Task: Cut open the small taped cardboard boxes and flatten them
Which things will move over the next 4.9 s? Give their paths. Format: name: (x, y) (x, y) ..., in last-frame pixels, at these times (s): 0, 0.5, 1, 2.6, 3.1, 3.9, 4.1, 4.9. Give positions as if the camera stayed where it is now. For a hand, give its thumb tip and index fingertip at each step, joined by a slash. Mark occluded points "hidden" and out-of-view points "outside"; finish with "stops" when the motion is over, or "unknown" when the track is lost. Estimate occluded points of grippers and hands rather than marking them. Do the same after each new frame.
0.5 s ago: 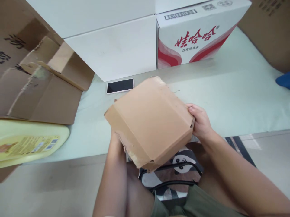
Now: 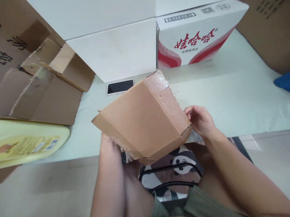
flattenable brown cardboard box with torn tape: (143, 119) (151, 129) (157, 129) (250, 55) (278, 33) (237, 39) stops
right hand: (189, 106)/(183, 113) (173, 113)/(173, 114) (184, 108)/(180, 113) (255, 118)/(272, 118) (246, 72)/(246, 70) (131, 101)/(127, 95) (115, 98)/(110, 93) (25, 109)/(35, 110)

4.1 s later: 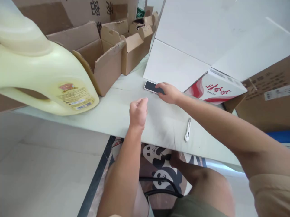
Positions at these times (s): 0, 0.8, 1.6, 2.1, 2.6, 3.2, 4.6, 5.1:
small taped cardboard box with tabbed flaps: (97, 60) (91, 60) (181, 115) (181, 133) (168, 118) (166, 123) (165, 103) (153, 102)
left hand: (148, 98)/(139, 110) (146, 96)/(135, 108) (123, 91)/(132, 101) (178, 96)/(173, 96) (173, 95)/(164, 100) (172, 100)/(170, 95) unknown
right hand: (160, 94)/(155, 88) (111, 63)/(106, 66) (207, 125)/(212, 129) (210, 134)/(211, 135) (212, 136)/(206, 120) (214, 135)/(206, 129) (197, 129)/(193, 122) (197, 129)/(194, 120)

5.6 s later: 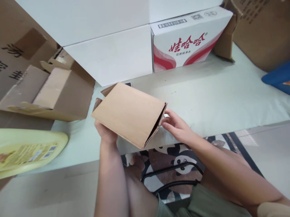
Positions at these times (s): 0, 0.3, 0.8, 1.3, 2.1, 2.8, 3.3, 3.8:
small taped cardboard box with tabbed flaps: (130, 115) (133, 119) (124, 118) (124, 118) (126, 117) (132, 116) (119, 116) (138, 122)
white utility knife: (162, 109) (162, 109) (162, 109) (162, 109) (162, 109) (169, 100) (155, 112) (159, 110)
left hand: (96, 110)/(110, 107) (91, 115)/(106, 106) (73, 122)/(92, 102) (85, 119)/(94, 109) (75, 119)/(96, 108) (88, 122)/(99, 112) (51, 125)/(87, 116) (103, 105)/(116, 103)
right hand: (161, 123)/(156, 112) (161, 124)/(155, 111) (160, 133)/(156, 112) (159, 132)/(153, 123) (168, 115)/(166, 109) (172, 108)/(171, 100) (159, 125)/(155, 120) (166, 127)/(159, 120)

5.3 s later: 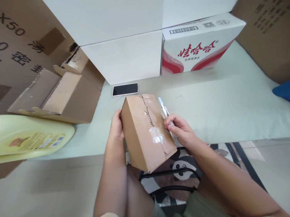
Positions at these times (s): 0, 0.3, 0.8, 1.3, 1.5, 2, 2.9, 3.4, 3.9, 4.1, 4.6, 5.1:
white utility knife: (166, 114) (166, 114) (168, 113) (169, 113) (169, 113) (170, 112) (171, 112) stops
right hand: (168, 125)/(166, 127) (167, 125)/(166, 127) (167, 124)/(169, 126) (168, 124)/(170, 125) (168, 124)/(170, 125) (168, 124)/(171, 125) (168, 124)/(171, 125) (169, 124)/(172, 125) stops

